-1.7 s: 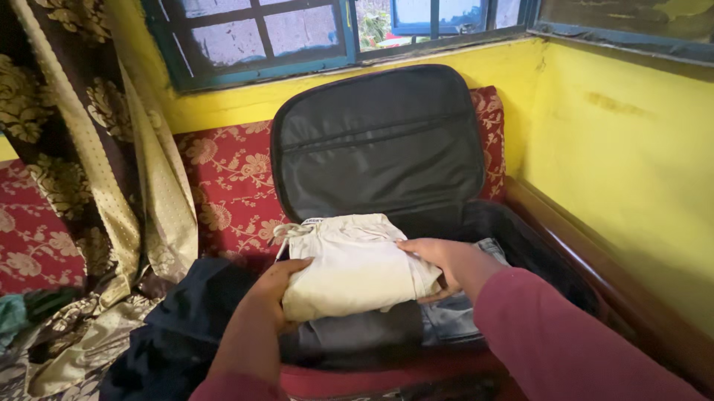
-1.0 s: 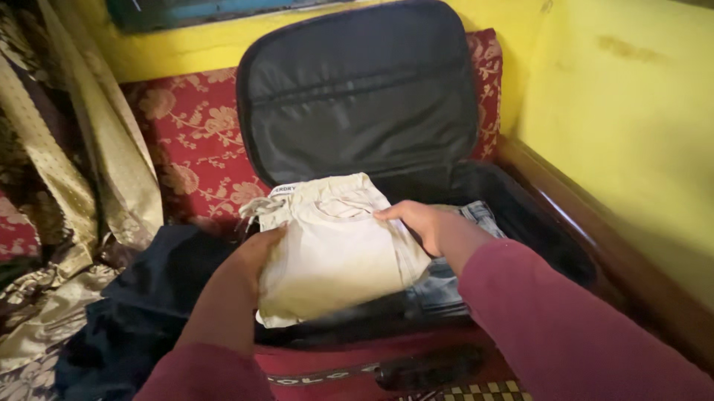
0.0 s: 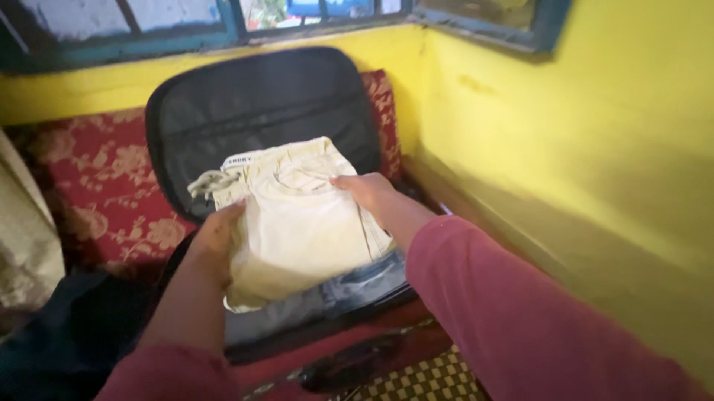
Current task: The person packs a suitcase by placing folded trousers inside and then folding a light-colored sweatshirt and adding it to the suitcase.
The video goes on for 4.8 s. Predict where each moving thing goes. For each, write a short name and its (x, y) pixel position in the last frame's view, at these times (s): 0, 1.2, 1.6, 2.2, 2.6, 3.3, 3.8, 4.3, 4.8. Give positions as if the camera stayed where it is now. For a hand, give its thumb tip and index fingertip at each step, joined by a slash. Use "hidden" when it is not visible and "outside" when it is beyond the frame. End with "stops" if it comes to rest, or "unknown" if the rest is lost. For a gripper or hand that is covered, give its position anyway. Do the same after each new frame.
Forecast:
folded cream trousers: (301, 223) (401, 231) (387, 231) (380, 253) stops
left hand: (242, 203)/(255, 206) (356, 215)/(355, 225) (348, 220)/(342, 230) (345, 234)/(332, 243) (350, 246)/(323, 232) (232, 262)/(218, 242) (123, 323)/(102, 296) (76, 386)/(54, 346) (102, 399)/(51, 363)
right hand: (331, 180)/(337, 194) (426, 197)/(443, 201) (414, 202)/(424, 201) (412, 229)/(424, 227) (413, 232)/(419, 226) (274, 261)/(276, 239) (150, 320)/(140, 298) (130, 369)/(119, 336) (141, 356)/(139, 327)

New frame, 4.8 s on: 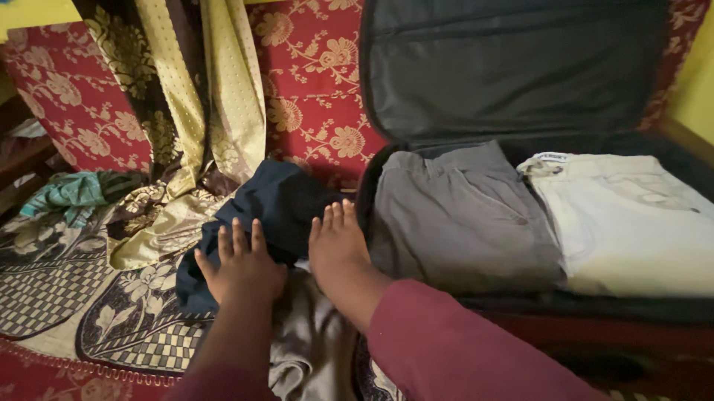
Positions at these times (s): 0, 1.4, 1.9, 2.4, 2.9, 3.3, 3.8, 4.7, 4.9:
navy blue trousers: (273, 217) (267, 218) (324, 115) (532, 50) (504, 203) (480, 217) (524, 214) (499, 202) (466, 199)
left hand: (286, 265)/(254, 218) (231, 241)/(222, 244) (281, 27)/(264, 10) unknown
right hand: (320, 240)/(320, 213) (290, 247)/(276, 231) (338, 55)/outside unknown

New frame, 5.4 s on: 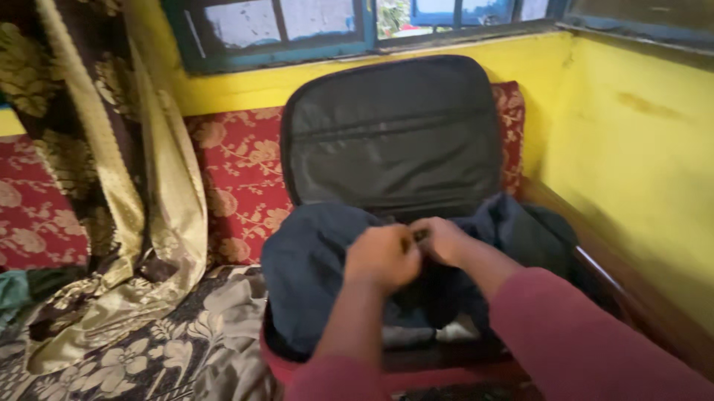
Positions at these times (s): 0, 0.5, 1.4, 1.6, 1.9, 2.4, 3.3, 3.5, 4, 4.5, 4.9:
navy blue trousers: (413, 278) (406, 278) (413, 283) (412, 285) (407, 290) (404, 290) (402, 261) (389, 291) (386, 284) (389, 291) (375, 302)
left hand: (414, 247)/(412, 243) (356, 235)/(302, 207) (360, 208)/(364, 217) (334, 214)/(328, 217) (348, 220)/(333, 234) (365, 225)/(366, 225) (359, 258)/(352, 256) (319, 218)/(323, 211) (230, 230)/(230, 217) (198, 186)/(198, 191) (185, 202)/(207, 213)
right hand: (412, 251)/(405, 241) (420, 268)/(412, 250) (395, 236)/(391, 220) (406, 252)/(386, 227) (411, 260)/(395, 247) (396, 246)/(380, 231) (421, 388)/(387, 341) (414, 342)/(414, 307) (423, 231)/(423, 210) (447, 188)/(446, 155) (431, 222)/(395, 211)

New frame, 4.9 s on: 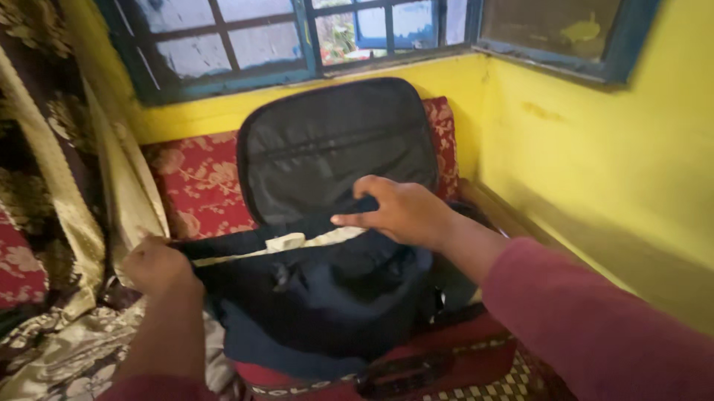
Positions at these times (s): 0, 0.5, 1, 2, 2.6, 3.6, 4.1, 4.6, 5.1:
navy blue trousers: (329, 299) (328, 307) (350, 275) (346, 281) (362, 262) (418, 185) (429, 190) (411, 222) (437, 198)
left hand: (145, 226)/(168, 235) (161, 245)/(167, 253) (233, 264)/(245, 260) (269, 167)/(274, 193) (317, 165)/(312, 159) (364, 66)/(316, 54) (428, 43)/(380, 11) (344, 96)/(345, 90) (420, 109)/(404, 102)
right hand: (367, 223)/(335, 216) (364, 252)/(367, 233) (408, 154)/(412, 156) (298, 198)/(305, 178) (335, 171)/(316, 133) (442, 55)/(438, 32) (486, 79)/(445, 62) (381, 96)/(363, 85) (458, 74)/(436, 70)

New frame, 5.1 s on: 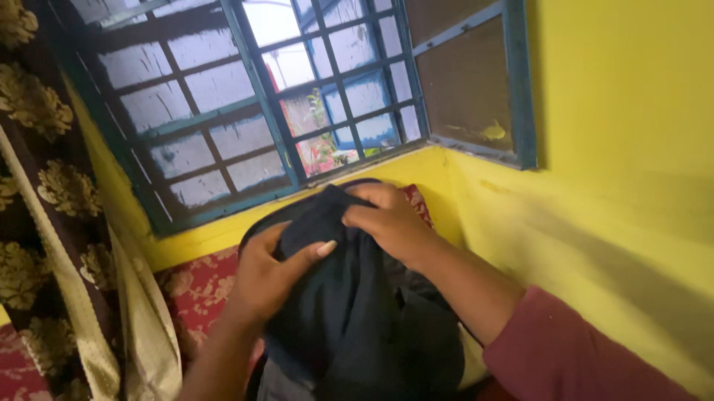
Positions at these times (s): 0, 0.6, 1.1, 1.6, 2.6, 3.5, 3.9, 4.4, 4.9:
navy blue trousers: (351, 306) (321, 257) (302, 257) (275, 242) (221, 292) (215, 292) (236, 363) (330, 279) (357, 366)
left hand: (324, 247)/(320, 238) (326, 148)/(301, 129) (259, 138)/(249, 120) (221, 97)/(206, 74) (159, 158)/(157, 144) (47, 236)/(51, 228) (124, 279)/(127, 269) (181, 331)/(174, 318) outside/(191, 395)
right hand: (349, 217)/(338, 213) (347, 190)/(344, 162) (335, 240)/(318, 222) (333, 259)/(322, 230) (312, 380)/(291, 358) (349, 250)/(345, 240) (365, 351)/(346, 342) (409, 246)/(402, 238) (403, 388)/(388, 382)

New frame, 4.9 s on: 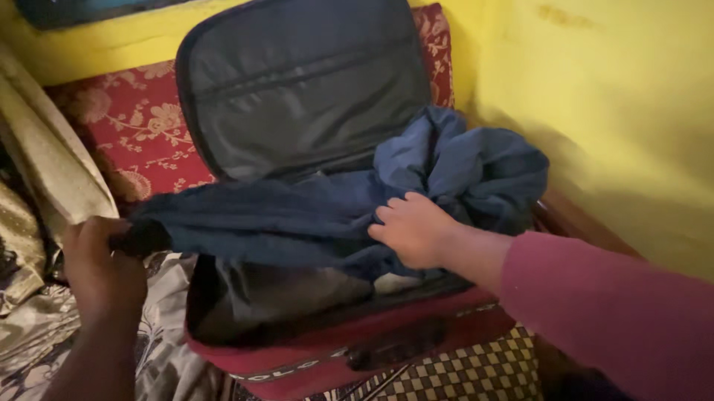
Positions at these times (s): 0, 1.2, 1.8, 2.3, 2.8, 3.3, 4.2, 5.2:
navy blue trousers: (346, 217) (361, 220) (324, 198) (309, 191) (316, 213) (321, 215) (289, 191) (296, 209)
left hand: (126, 250)/(121, 233) (343, 219)/(335, 153) (232, 180)/(231, 178) (186, 165)/(188, 157) (199, 222)/(201, 214) (272, 257)/(259, 190) (175, 151)/(176, 143) (145, 173)/(146, 167)
right hand: (400, 244)/(382, 237) (352, 193)/(343, 187) (343, 200)/(342, 183) (362, 163)/(342, 141) (375, 189)/(359, 159) (374, 204)/(364, 184) (331, 151)/(325, 120) (389, 129)/(387, 120)

